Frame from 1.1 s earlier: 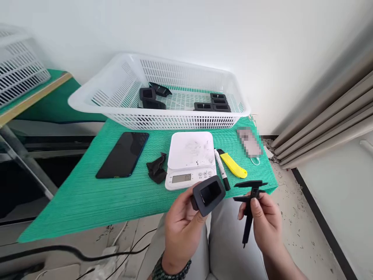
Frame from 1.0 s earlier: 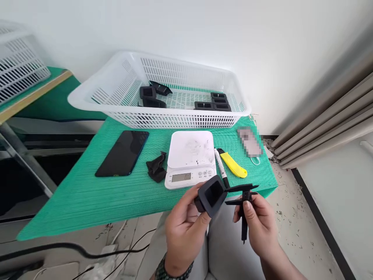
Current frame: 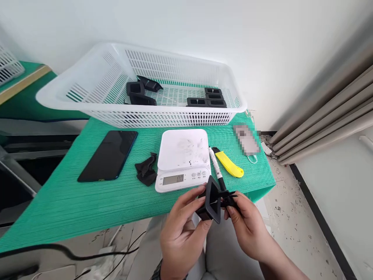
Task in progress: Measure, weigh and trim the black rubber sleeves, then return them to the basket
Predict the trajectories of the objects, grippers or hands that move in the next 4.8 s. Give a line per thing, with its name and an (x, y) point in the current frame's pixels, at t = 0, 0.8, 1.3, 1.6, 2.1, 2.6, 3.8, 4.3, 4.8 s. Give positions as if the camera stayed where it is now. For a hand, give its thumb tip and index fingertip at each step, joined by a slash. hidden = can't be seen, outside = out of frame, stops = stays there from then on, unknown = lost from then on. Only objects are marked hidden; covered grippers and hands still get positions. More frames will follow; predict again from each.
black rubber sleeve: (210, 201) (213, 207) (216, 208) (214, 201) (207, 192) (208, 189) (197, 203) (203, 202) (200, 203)
black caliper: (229, 200) (231, 203) (234, 206) (232, 199) (221, 189) (222, 190) (222, 202) (226, 202) (224, 210)
left hand: (207, 211)/(204, 197) (208, 216)/(209, 205) (208, 218)/(210, 206) (211, 213)/(209, 195) (205, 205)/(202, 193) (204, 201)/(203, 189) (181, 206)/(184, 194) (196, 206)/(193, 188) (186, 198)/(196, 185)
right hand: (229, 205)/(226, 220) (231, 206)/(229, 222) (234, 212)/(231, 227) (231, 205)/(229, 218) (219, 190)/(221, 206) (219, 191)/(220, 206) (217, 204)/(223, 217) (223, 206)/(225, 218) (220, 214)/(230, 223)

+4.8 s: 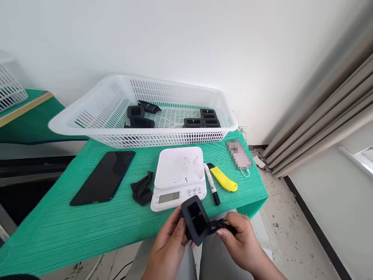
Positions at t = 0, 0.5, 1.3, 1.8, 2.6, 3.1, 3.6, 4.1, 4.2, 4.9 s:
black rubber sleeve: (196, 220) (196, 229) (196, 229) (204, 224) (195, 225) (190, 221) (164, 223) (168, 228) (168, 231) outside
black caliper: (219, 226) (217, 228) (216, 225) (221, 219) (219, 222) (217, 217) (206, 220) (210, 228) (210, 233) outside
left hand: (182, 215)/(191, 203) (183, 216)/(194, 207) (187, 216)/(197, 200) (194, 243)/(198, 207) (194, 233)/(196, 231) (190, 229)/(197, 221) (164, 229)/(175, 216) (168, 239)/(179, 221) (166, 244)/(178, 226) outside
right hand: (216, 229)/(225, 239) (214, 229)/(224, 238) (216, 229)/(219, 241) (220, 223)/(222, 237) (218, 226)/(222, 241) (211, 223)/(211, 235) (234, 170)/(239, 156) (252, 174)/(254, 164) (254, 182)/(251, 175) outside

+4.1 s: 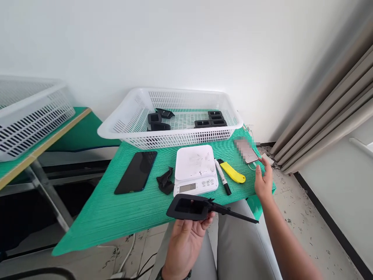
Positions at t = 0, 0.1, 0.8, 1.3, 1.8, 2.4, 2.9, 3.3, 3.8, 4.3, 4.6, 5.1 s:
black rubber sleeve: (188, 208) (189, 211) (204, 266) (226, 260) (246, 264) (222, 258) (209, 261) (214, 274) (198, 253) (194, 202) (200, 206) (203, 203)
black caliper: (222, 210) (223, 213) (232, 259) (250, 260) (267, 266) (245, 255) (234, 249) (241, 265) (228, 244) (233, 197) (218, 205) (220, 203)
left hand: (189, 216)/(197, 204) (188, 219)/(196, 208) outside/(210, 258) outside/(232, 258) outside/(248, 263) (230, 274)/(225, 257) outside/(215, 258) outside/(219, 273) (204, 270)/(202, 241) (191, 201)/(194, 188) (195, 207)/(203, 194) (192, 215)/(203, 190)
right hand: (258, 166)/(260, 158) (260, 173)/(257, 167) (231, 270)/outside (252, 273)/outside (269, 278)/outside (247, 266)/(249, 277) (235, 265)/(237, 273) outside (231, 256)/(225, 260) (232, 204)/(233, 217) (217, 212)/(216, 222) (219, 210)/(218, 216)

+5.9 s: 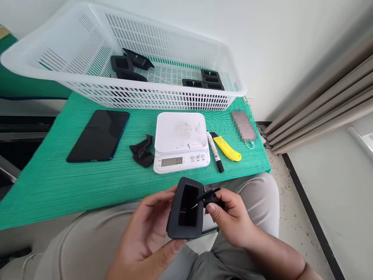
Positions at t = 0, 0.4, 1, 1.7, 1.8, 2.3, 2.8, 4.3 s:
black rubber sleeve: (186, 208) (187, 210) (175, 201) (185, 210) (187, 210) (188, 213) (194, 214) (190, 207)
black caliper: (210, 198) (211, 202) (224, 200) (218, 206) (220, 206) (218, 210) (223, 204) (208, 205)
left hand: (185, 225)/(173, 195) (187, 228)/(172, 198) (178, 220)/(151, 190) (185, 227)/(162, 220) (187, 230)/(163, 217) (174, 222)/(158, 212) (182, 223)/(172, 240) (190, 216)/(195, 223)
right hand: (207, 204)/(210, 214) (209, 208)/(212, 222) (221, 205)/(223, 219) (218, 213)/(217, 226) (219, 212)/(218, 225) (216, 217)/(217, 229) (217, 212)/(225, 226) (204, 207)/(217, 220)

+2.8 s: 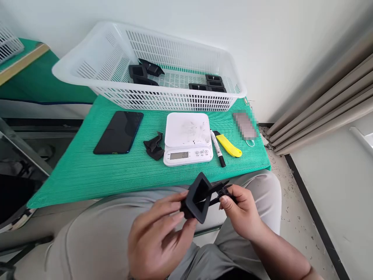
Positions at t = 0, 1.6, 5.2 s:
black rubber sleeve: (197, 198) (194, 194) (204, 215)
black caliper: (223, 192) (209, 193) (221, 197)
left hand: (187, 207)/(179, 217) (194, 201)/(198, 206) unknown
right hand: (217, 197)/(224, 211) (206, 194)/(218, 206) (203, 207)/(220, 209)

